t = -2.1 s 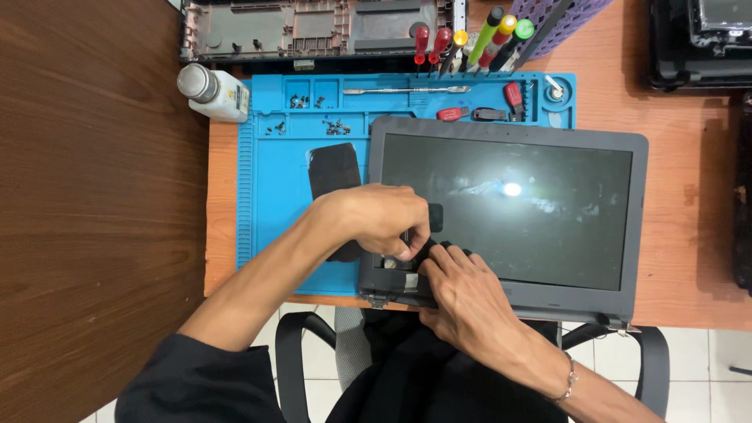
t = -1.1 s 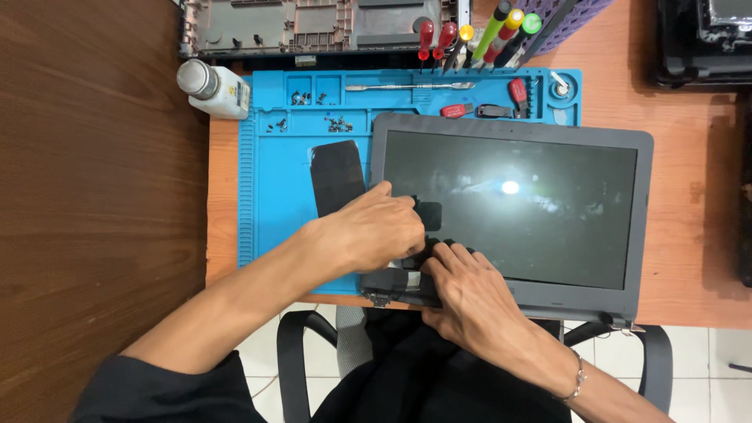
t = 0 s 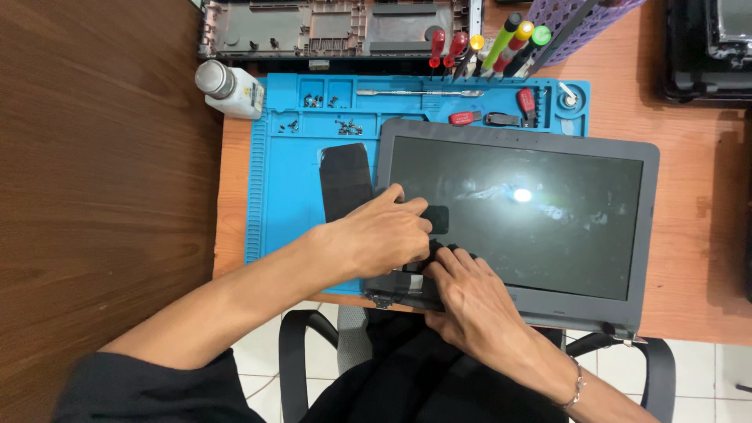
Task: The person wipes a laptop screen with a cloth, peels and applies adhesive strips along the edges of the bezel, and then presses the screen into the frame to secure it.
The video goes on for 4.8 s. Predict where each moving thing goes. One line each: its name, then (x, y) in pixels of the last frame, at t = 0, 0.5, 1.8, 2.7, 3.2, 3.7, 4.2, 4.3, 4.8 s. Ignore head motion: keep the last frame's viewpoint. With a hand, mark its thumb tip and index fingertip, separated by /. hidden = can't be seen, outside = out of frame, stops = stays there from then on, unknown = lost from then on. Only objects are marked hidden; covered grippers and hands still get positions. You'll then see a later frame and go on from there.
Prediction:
gray-bezel laptop screen assembly: (512, 223) (512, 224) (533, 202) (541, 203) stops
thin metal pry blade with black label: hidden (384, 236) (305, 211) stops
left hand: (402, 257)/(396, 263) (374, 225)/(393, 223) (422, 297)/(419, 256) (426, 290)/(422, 248) (430, 290)/(425, 249) stops
right hand: (435, 319)/(431, 275) (430, 320)/(426, 276) (453, 309)/(456, 270) (459, 299)/(463, 263) (460, 300)/(463, 263) (459, 300)/(461, 260) (458, 298)/(464, 265) (458, 299)/(464, 266) (454, 299)/(462, 260)

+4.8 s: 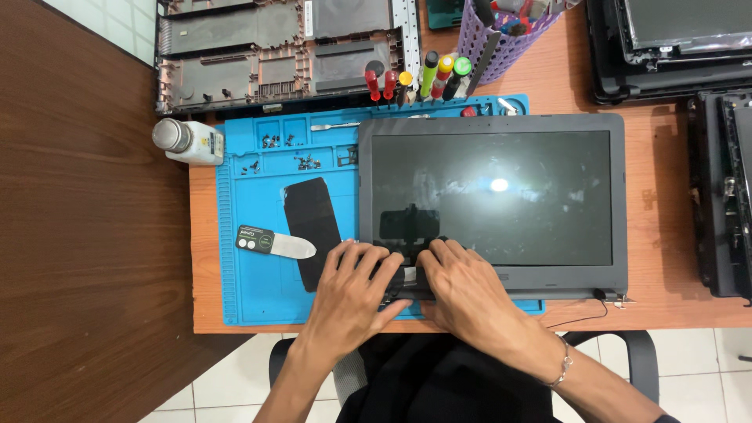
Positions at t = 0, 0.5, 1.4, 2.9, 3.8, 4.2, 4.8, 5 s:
left hand: (406, 306)/(395, 260) (406, 307)/(395, 264) (406, 307)/(392, 267) (481, 308)/(471, 265) (526, 307)/(514, 266) (534, 309)/(526, 267) (604, 314)/(582, 269) (598, 310)/(589, 268)
right hand: (429, 308)/(430, 270) (423, 310)/(430, 268) (492, 309)/(496, 268) (565, 316)/(570, 266) (569, 313)/(555, 259) (633, 266)/(622, 236) (623, 271)/(613, 244) (622, 270)/(614, 247)

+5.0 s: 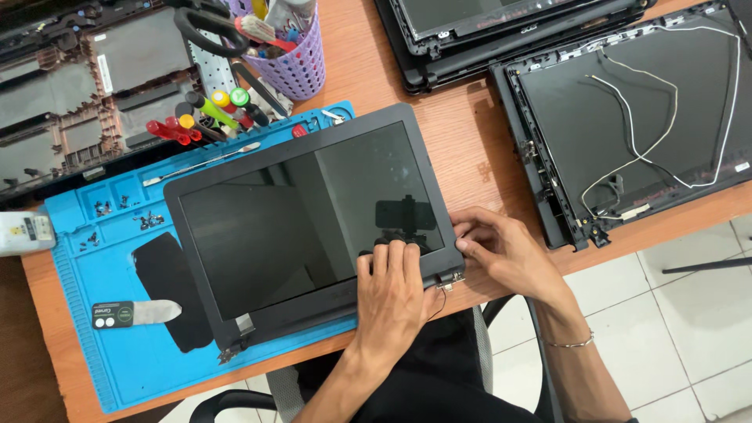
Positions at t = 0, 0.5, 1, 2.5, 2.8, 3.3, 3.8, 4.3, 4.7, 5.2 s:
gray-bezel laptop screen assembly: (314, 227) (313, 228) (312, 228) (312, 226) (311, 227) (314, 224) (306, 227) (307, 235) (304, 232) (300, 238)
left hand: (442, 291)/(418, 257) (434, 288)/(425, 259) (435, 288)/(428, 257) (429, 290)/(426, 259) (429, 283)/(422, 243) (381, 306)/(363, 267) (372, 310)/(348, 273) (352, 319)/(336, 290) (232, 373)/(194, 366) (212, 369)/(205, 363)
right hand: (457, 246)/(447, 226) (459, 247)/(449, 226) (458, 246)/(450, 226) (457, 246)/(447, 220) (458, 246)/(447, 219) (460, 242)/(451, 216) (429, 258)/(430, 210) (380, 315)/(361, 268) (364, 320)/(341, 276) (293, 345)/(263, 306)

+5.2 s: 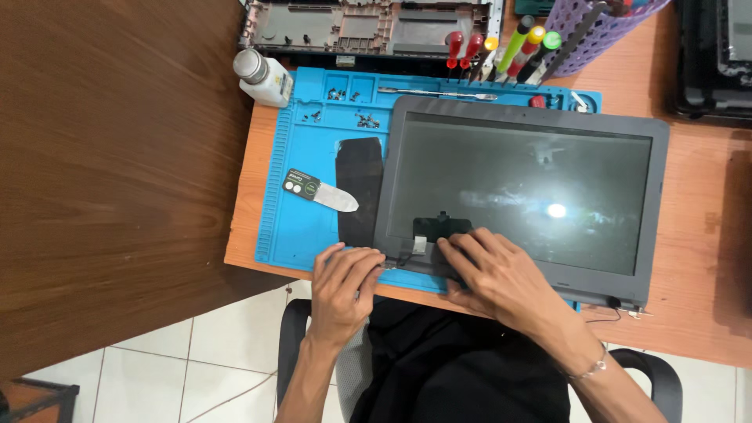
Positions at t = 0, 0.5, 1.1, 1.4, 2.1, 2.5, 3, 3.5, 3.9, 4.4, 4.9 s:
gray-bezel laptop screen assembly: (521, 199) (514, 197) (513, 199) (511, 202) (521, 194) (509, 205) (505, 204) (511, 199) (517, 197) (513, 197) (509, 199)
thin metal pry blade with black label: (320, 192) (320, 192) (320, 192) (320, 192) (328, 193) (535, 236) (595, 266) (592, 267) (592, 265) (591, 267) (596, 262)
left hand: (378, 266)/(379, 257) (378, 266)/(379, 257) (379, 269)/(379, 259) (340, 233)/(338, 204) (341, 186)/(338, 181) (564, 220)/(551, 222) (635, 248)/(607, 255) (633, 249)/(607, 261) (638, 254)/(609, 256) (635, 254)/(611, 257) (637, 245)/(620, 247)
right hand: (451, 288)/(446, 239) (429, 284)/(432, 240) (416, 279)/(432, 248) (418, 278)/(429, 242) (511, 253)/(512, 225) (688, 234)/(690, 208) (661, 237)/(663, 211) (658, 236)/(663, 208) (664, 234)/(670, 207) (662, 234)/(668, 207) (660, 233)/(664, 209)

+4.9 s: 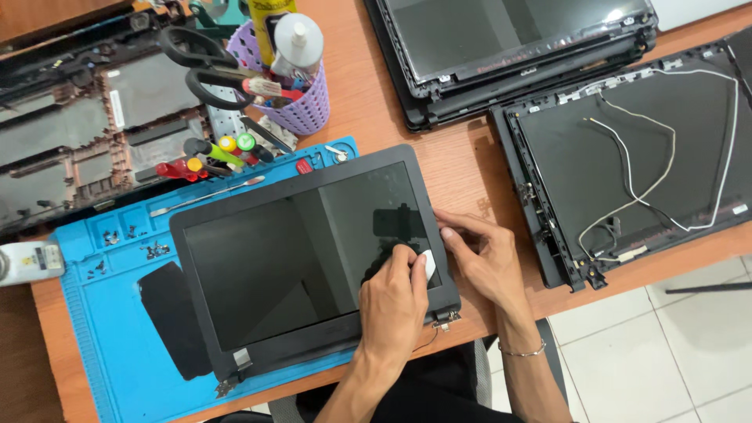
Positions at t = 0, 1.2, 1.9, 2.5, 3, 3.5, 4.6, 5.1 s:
thin metal pry blade with black label: (421, 269) (426, 270) (429, 278) (423, 273) (406, 247) (412, 244) (424, 252) (423, 239)
left hand: (423, 258)/(415, 264) (425, 265)/(418, 267) (426, 274)/(423, 275) (423, 258)/(421, 258) (408, 234)/(404, 233) (417, 235)/(409, 240) (428, 249)/(422, 253) (427, 229)/(416, 235)

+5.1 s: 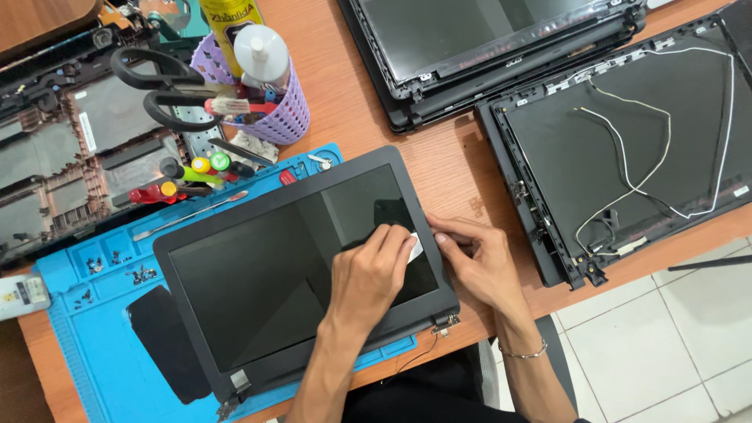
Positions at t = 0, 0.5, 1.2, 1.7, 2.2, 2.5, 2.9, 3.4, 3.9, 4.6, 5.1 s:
thin metal pry blade with black label: (410, 249) (398, 244) (391, 227) (389, 225) (384, 216) (370, 201) (366, 192) (366, 191) (379, 211) (395, 218) (398, 230)
left hand: (413, 237)/(403, 244) (410, 257)/(402, 231) (403, 239)/(394, 211) (400, 237)/(393, 212) (398, 230)/(389, 205) (392, 218)/(387, 194) (389, 210)/(382, 184) (387, 207)/(380, 182) (398, 218)/(388, 196) (407, 246)/(397, 214) (413, 256)/(404, 229)

